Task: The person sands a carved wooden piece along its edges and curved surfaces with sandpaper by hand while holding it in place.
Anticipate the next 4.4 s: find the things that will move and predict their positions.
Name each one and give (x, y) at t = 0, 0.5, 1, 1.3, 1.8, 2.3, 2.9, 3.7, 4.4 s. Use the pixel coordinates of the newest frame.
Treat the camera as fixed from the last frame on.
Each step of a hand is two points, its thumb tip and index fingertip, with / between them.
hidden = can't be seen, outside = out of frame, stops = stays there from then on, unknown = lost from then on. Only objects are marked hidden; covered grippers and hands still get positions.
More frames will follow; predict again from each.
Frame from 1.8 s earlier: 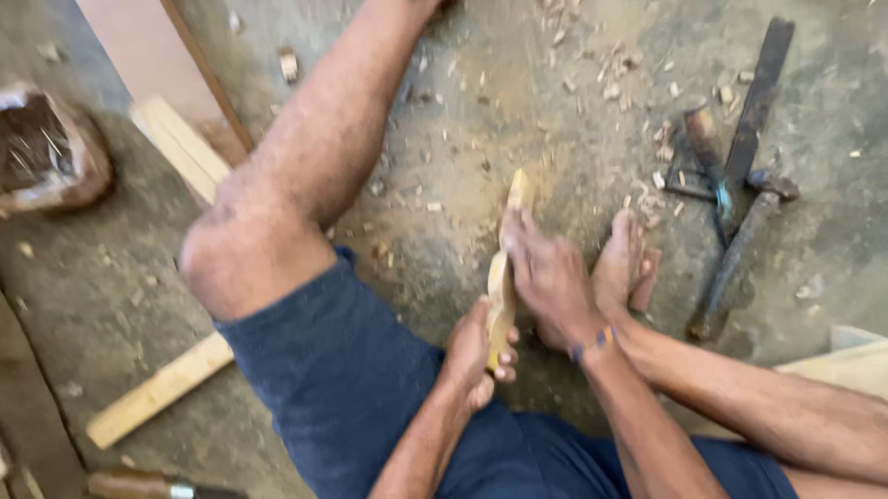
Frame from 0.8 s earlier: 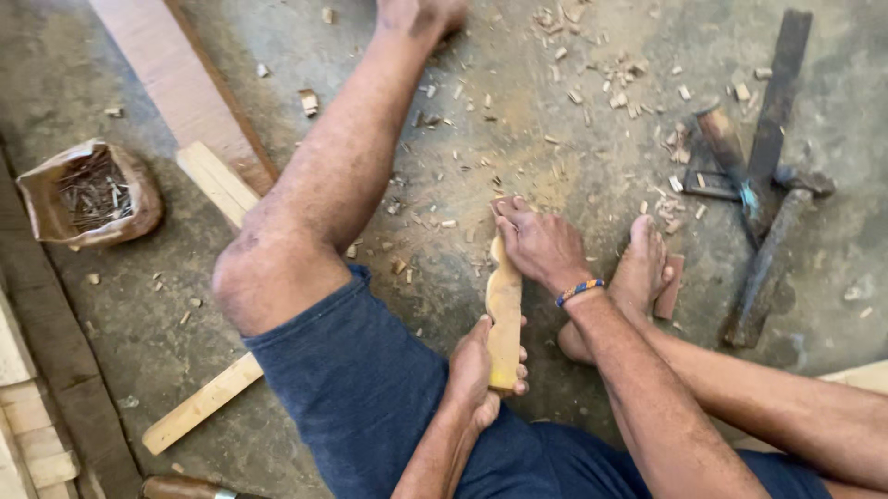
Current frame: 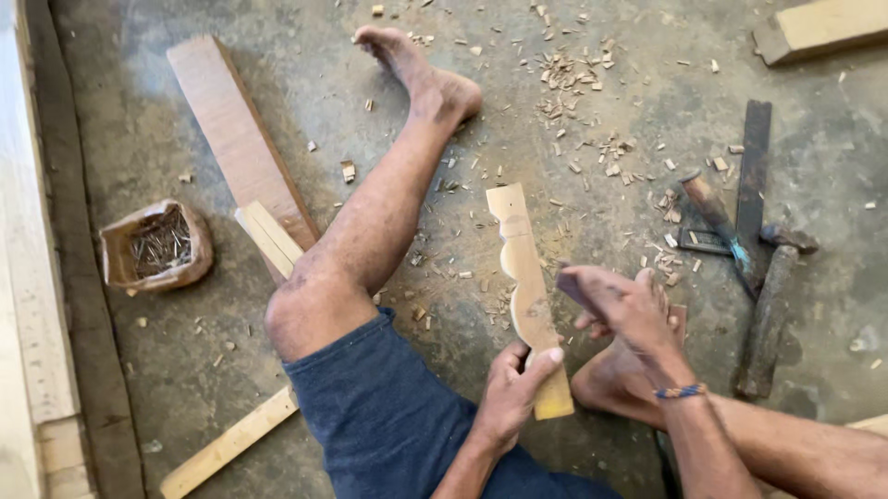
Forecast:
carved wooden piece with scalloped edge: (530, 301) (556, 304) (528, 301) (531, 302) (547, 309) (547, 301) stops
folded maroon sandpaper: (580, 287) (574, 284) (697, 220) (591, 243) (533, 236) (531, 250) (534, 227) (547, 226) (550, 224)
left hand: (553, 355)/(559, 344) (515, 279)/(492, 253) (530, 338)/(527, 323) (542, 328)/(536, 328) (559, 337)/(547, 331) (558, 330)/(546, 324) (549, 334)/(552, 323) stops
right hand: (587, 273)/(571, 265) (558, 312)/(548, 298) (687, 208)/(692, 201) (590, 250)/(593, 236) (530, 249)/(524, 234) (533, 265)/(525, 249) (527, 242)/(524, 225) (536, 238)/(555, 242) (541, 230)/(553, 235)

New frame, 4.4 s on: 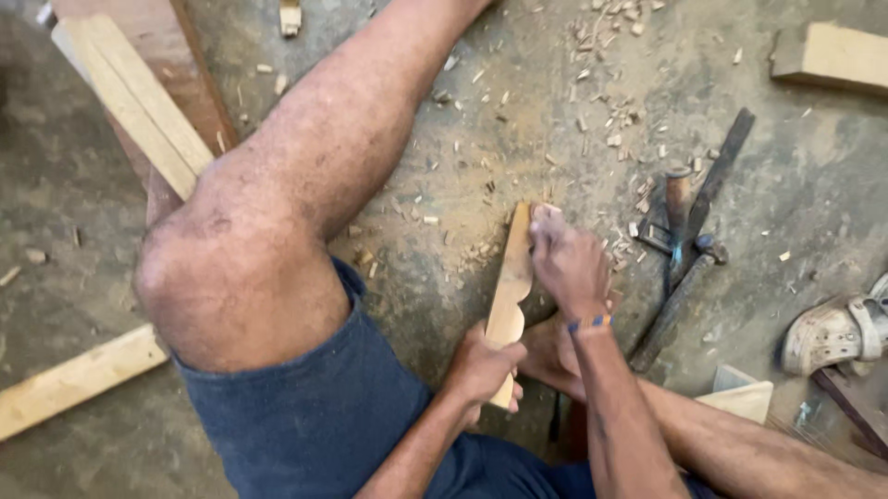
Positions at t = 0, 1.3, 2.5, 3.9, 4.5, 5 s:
carved wooden piece with scalloped edge: (511, 304) (525, 310) (522, 303) (532, 313) (524, 306) (527, 308)
folded maroon sandpaper: (547, 220) (557, 232) (545, 220) (568, 282) (545, 280) (549, 295)
left hand: (520, 349)/(516, 334) (538, 352)/(534, 352) (531, 346)/(516, 332) (522, 318)/(537, 338) (514, 312)/(531, 330) (519, 310)/(537, 337)
right hand: (537, 225)/(541, 231) (548, 233)/(547, 232) (538, 231)/(544, 237) (578, 291)/(577, 262) (540, 282)/(530, 258) (539, 301)/(537, 277)

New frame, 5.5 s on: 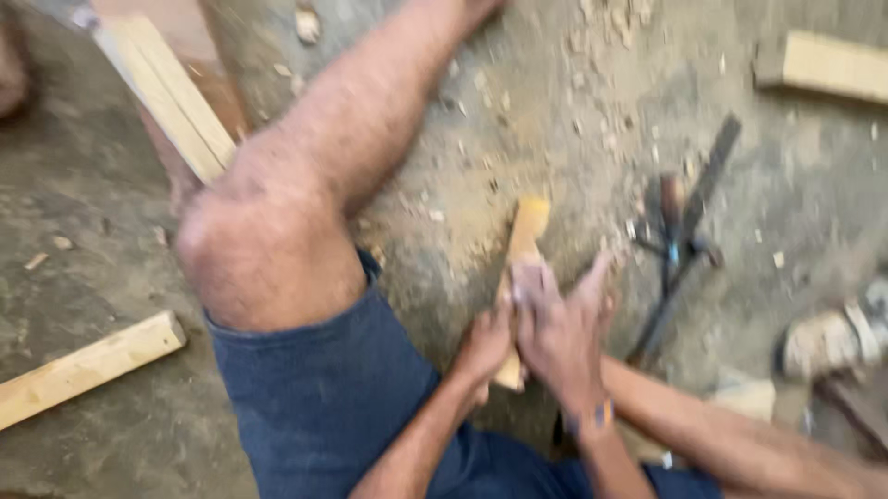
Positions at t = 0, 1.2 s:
folded maroon sandpaper: (530, 279) (534, 253)
left hand: (509, 292)/(522, 324) (492, 299)/(512, 334)
right hand: (526, 282)/(526, 266) (522, 250)/(516, 237)

